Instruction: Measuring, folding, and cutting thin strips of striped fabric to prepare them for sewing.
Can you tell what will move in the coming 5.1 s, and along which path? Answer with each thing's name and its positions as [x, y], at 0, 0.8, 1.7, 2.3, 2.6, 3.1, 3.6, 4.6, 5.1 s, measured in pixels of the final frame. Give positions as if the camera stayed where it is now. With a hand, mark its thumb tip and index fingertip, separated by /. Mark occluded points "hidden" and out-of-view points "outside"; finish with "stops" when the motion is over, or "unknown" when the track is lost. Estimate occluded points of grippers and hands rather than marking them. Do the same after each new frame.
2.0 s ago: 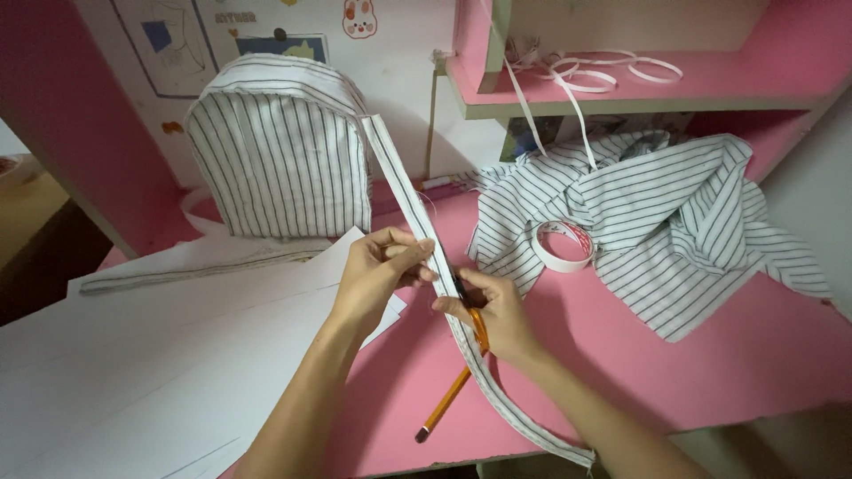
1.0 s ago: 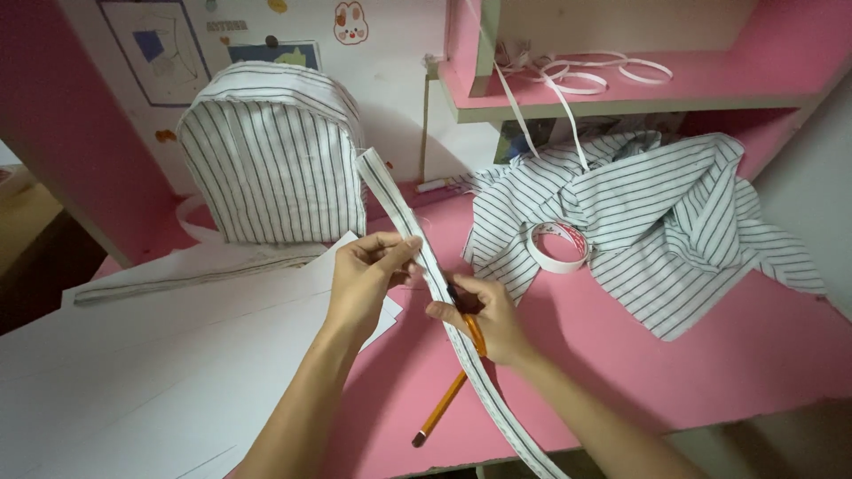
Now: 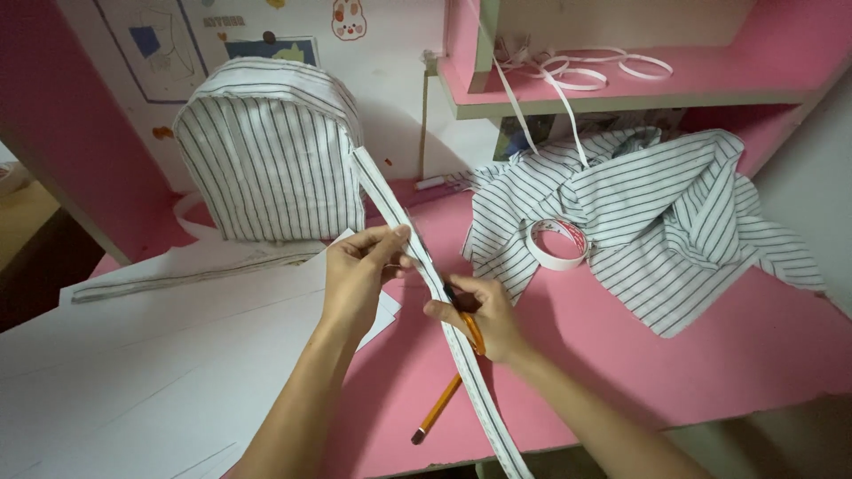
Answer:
striped fabric strip: [447, 319] [448, 325] [396, 370] [401, 357] [401, 354] [391, 349] [379, 319] [367, 331] [446, 312]
orange-handled scissors: [462, 311] [461, 314] [513, 342] [584, 278] [599, 287] stops
left hand: [408, 231]/[408, 231] [419, 240]/[422, 243] [367, 245]/[380, 252] [366, 243]/[374, 249] [361, 241]/[364, 249] [358, 237]/[356, 253] [356, 236]/[361, 249] [362, 234]/[370, 237] [412, 230]/[427, 248]
right hand: [418, 306]/[426, 301] [411, 301]/[432, 307] [507, 390]/[532, 343] [596, 305]/[601, 291] [440, 312]/[440, 298] [454, 279]/[452, 275] [565, 80]/[562, 86] [428, 271]/[418, 259] [421, 253]/[418, 258]

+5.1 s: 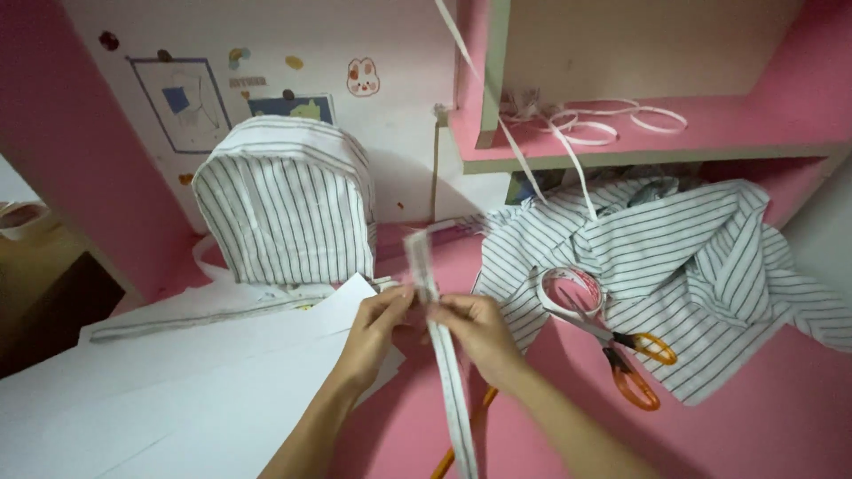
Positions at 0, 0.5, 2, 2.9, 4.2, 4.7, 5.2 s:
striped fabric strip: [450, 379] [481, 366] [493, 402] stops
sewing needle with thread: hidden hidden [416, 337] [446, 299] hidden hidden hidden
left hand: [419, 289]/[435, 307] [404, 300]/[415, 299] [323, 268]/[338, 276] [451, 317]/[447, 290] [463, 350]/[469, 368] [449, 320]/[437, 283] [486, 358]/[485, 390]
right hand: [429, 309]/[426, 314] [482, 266]/[482, 276] [435, 337]/[437, 335] [447, 305]/[434, 299] [509, 276]/[505, 283] [467, 328]/[454, 329] [513, 283]/[502, 286]

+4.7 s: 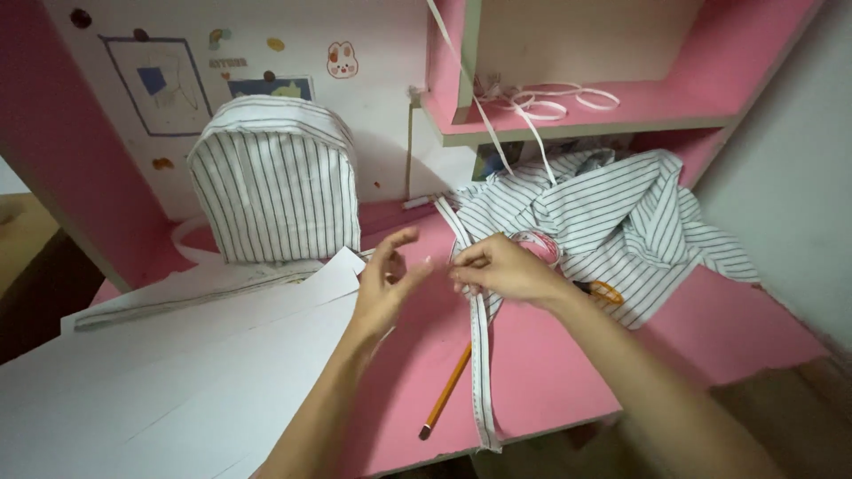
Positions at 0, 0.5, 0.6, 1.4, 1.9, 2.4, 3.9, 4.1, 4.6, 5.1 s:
striped fabric strip: [479, 323] [479, 323] [479, 323] [486, 314] [483, 307] [461, 309] [393, 289] [385, 291] [389, 291] [392, 287]
sewing needle with thread: hidden hidden [491, 226] [789, 172] hidden hidden hidden hidden [424, 273] [427, 275]
left hand: [439, 268]/[424, 241] [472, 298]/[473, 324] [474, 303]/[474, 317] [484, 287]/[466, 297] [490, 295]/[481, 297] [487, 290]/[481, 293] [422, 279]/[415, 273] [423, 276]/[413, 273] [427, 278]/[419, 272] [424, 278]/[419, 265]
right hand: [454, 275]/[442, 278] [489, 235]/[480, 239] [496, 235]/[490, 238] [803, 187]/[808, 189] outside [775, 211]/[778, 214] [475, 245]/[468, 244] [441, 267]/[436, 269] [439, 273]/[431, 274] [439, 273]/[429, 273]

